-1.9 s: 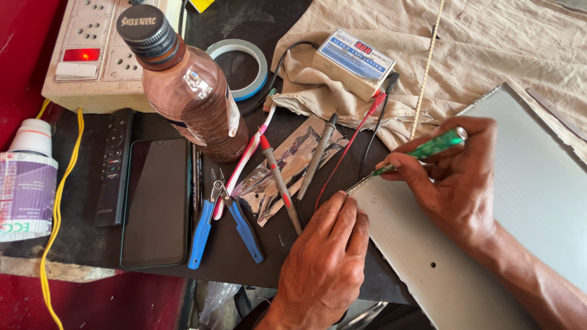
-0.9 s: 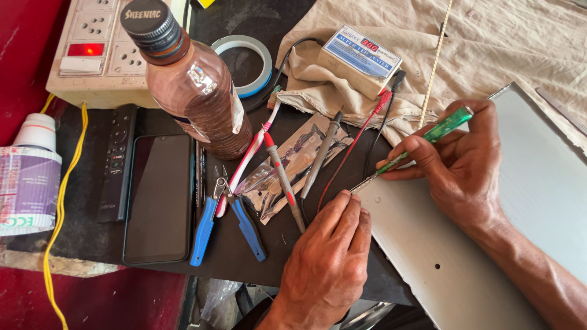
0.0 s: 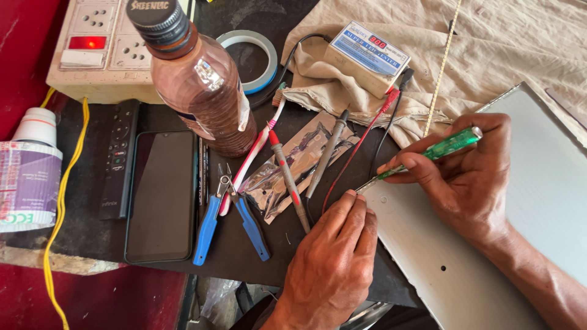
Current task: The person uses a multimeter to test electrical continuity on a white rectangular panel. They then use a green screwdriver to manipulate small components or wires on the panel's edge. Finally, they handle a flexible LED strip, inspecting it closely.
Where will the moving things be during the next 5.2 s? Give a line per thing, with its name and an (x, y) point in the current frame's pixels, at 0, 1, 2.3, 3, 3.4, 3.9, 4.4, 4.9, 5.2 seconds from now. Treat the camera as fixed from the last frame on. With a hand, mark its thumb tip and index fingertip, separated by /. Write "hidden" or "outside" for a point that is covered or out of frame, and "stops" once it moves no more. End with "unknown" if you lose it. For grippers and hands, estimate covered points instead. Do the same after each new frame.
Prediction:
green screwdriver: (431, 154) (430, 161) (443, 141) (455, 153) (437, 159) (434, 166) (432, 154) (421, 139) (412, 147)
left hand: (368, 245)/(367, 208) (367, 243)/(367, 209) (360, 240)/(367, 210) (362, 233)/(370, 209) (361, 234)/(369, 211) (362, 235)/(367, 211) (360, 240)/(367, 212) (366, 240)/(369, 212) (368, 244)/(369, 211)
right hand: (412, 156)/(450, 131) (410, 159)/(449, 139) (431, 135)/(464, 114) (450, 146)/(484, 126) (423, 158)/(458, 138) (417, 163)/(456, 149) (421, 147)/(451, 130) (410, 137)/(437, 111) (401, 145)/(428, 122)

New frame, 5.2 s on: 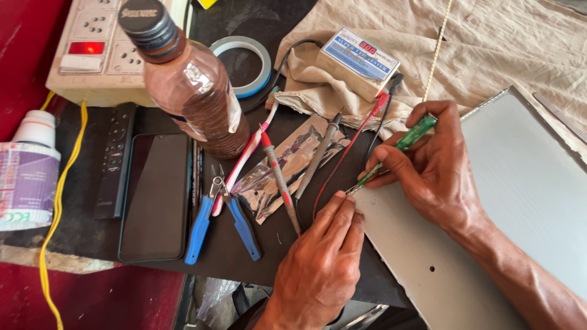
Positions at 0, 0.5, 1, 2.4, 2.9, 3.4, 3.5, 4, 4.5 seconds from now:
green screwdriver: (397, 148) (396, 150) (397, 155) (448, 145) (485, 134) (546, 136) (585, 122) outside (583, 71)
left hand: (354, 243)/(356, 211) (354, 243)/(355, 212) (352, 242)/(351, 211) (344, 223)/(340, 214) (350, 216)/(343, 206) (356, 214)/(362, 190) (355, 214)/(361, 190) (347, 208)/(355, 192) (331, 211)/(332, 202)
right hand: (387, 146)/(412, 124) (385, 149)/(408, 126) (383, 155)/(409, 134) (441, 136)/(465, 119) (489, 121)/(497, 111) (534, 128)/(561, 119) (577, 110)/outside (556, 86)/outside (548, 75)/outside

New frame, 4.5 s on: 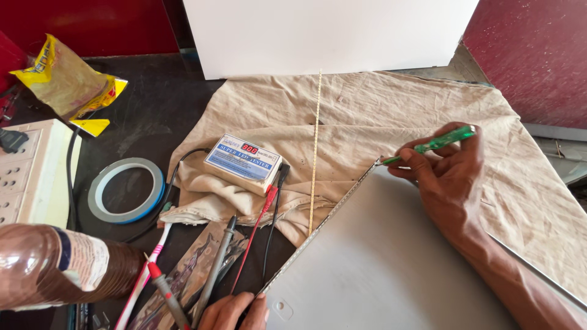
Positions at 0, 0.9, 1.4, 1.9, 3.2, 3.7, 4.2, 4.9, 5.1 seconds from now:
green screwdriver: (431, 146) (384, 252) (362, 256) (365, 234) outside stops
thin LED strip: (316, 151) (316, 151) (316, 151) (316, 151) (316, 151) (316, 151) (563, 133) outside outside
left hand: (264, 307)/(260, 298) (256, 316)/(256, 304) unknown
right hand: (410, 150)/(439, 132) (384, 268)/(371, 249) (365, 242)/(341, 269) (323, 267)/(339, 239) (339, 284)/(342, 245) (312, 188)/(323, 153) (417, 210)/(417, 194) outside outside

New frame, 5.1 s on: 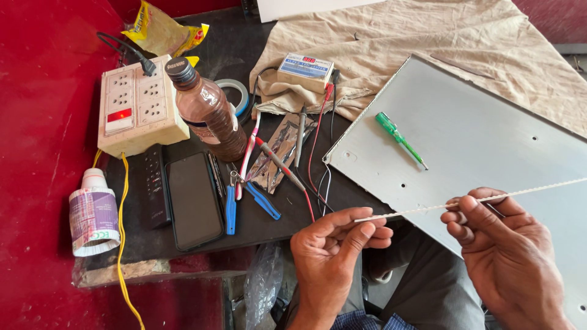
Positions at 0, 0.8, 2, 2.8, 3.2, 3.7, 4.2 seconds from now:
thin LED strip: (486, 199) (476, 203) (478, 206) (467, 196) stops
left hand: (369, 223)/(371, 209) (360, 223)/(362, 211) (362, 221)/(364, 211) (349, 223)/(361, 211) (350, 225)/(361, 210) stops
right hand: (477, 202)/(469, 198) (470, 205)/(461, 200) (469, 210)/(461, 202) (452, 204)/(441, 195) stops

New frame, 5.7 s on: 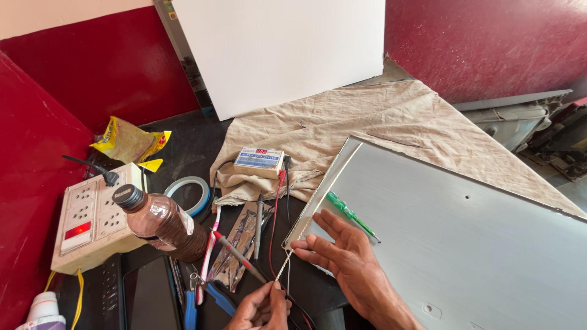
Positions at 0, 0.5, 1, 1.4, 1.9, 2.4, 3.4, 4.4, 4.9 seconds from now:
thin LED strip: (323, 204) (318, 202) (315, 193) (315, 194) (342, 228) (337, 281) (398, 251) (380, 255) (386, 256)
left hand: (277, 284)/(271, 285) (276, 285)/(271, 283) (272, 271)/(270, 267) (273, 275)/(272, 265) (240, 310)/(238, 296) (247, 269)/(237, 244) (312, 314)/(315, 295) (299, 306)/(304, 295) (300, 305)/(305, 293)
right hand: (310, 235)/(319, 213) (316, 248)/(322, 221) (355, 261)/(353, 232) (366, 264)/(364, 235) (352, 255)/(347, 225) (366, 271)/(353, 243) (438, 218)/(430, 211) (397, 244)/(393, 224) (384, 251)/(386, 232)

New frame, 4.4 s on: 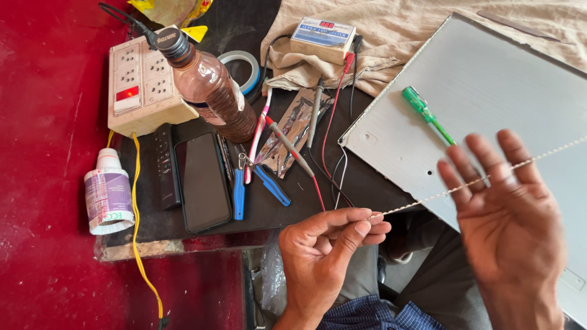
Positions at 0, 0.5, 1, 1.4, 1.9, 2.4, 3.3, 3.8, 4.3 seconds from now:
thin LED strip: (491, 176) (490, 179) (489, 182) (487, 180) (463, 193) (457, 197) (519, 239) (518, 228) (522, 211)
left hand: (363, 221)/(369, 210) (364, 220)/(369, 208) (362, 221)/(366, 209) (329, 216)/(335, 207) (281, 203)/(281, 189) (305, 207)/(312, 194) (383, 228)/(383, 229) (386, 228)/(387, 233) (382, 223)/(383, 226)
right hand: (510, 166)/(506, 139) (482, 172)/(486, 149) (479, 176)/(480, 155) (484, 176)/(471, 159) (508, 194)/(499, 171) (530, 190)/(526, 179) (411, 231)/(412, 217) (410, 229)/(407, 220) (413, 229)/(408, 222)

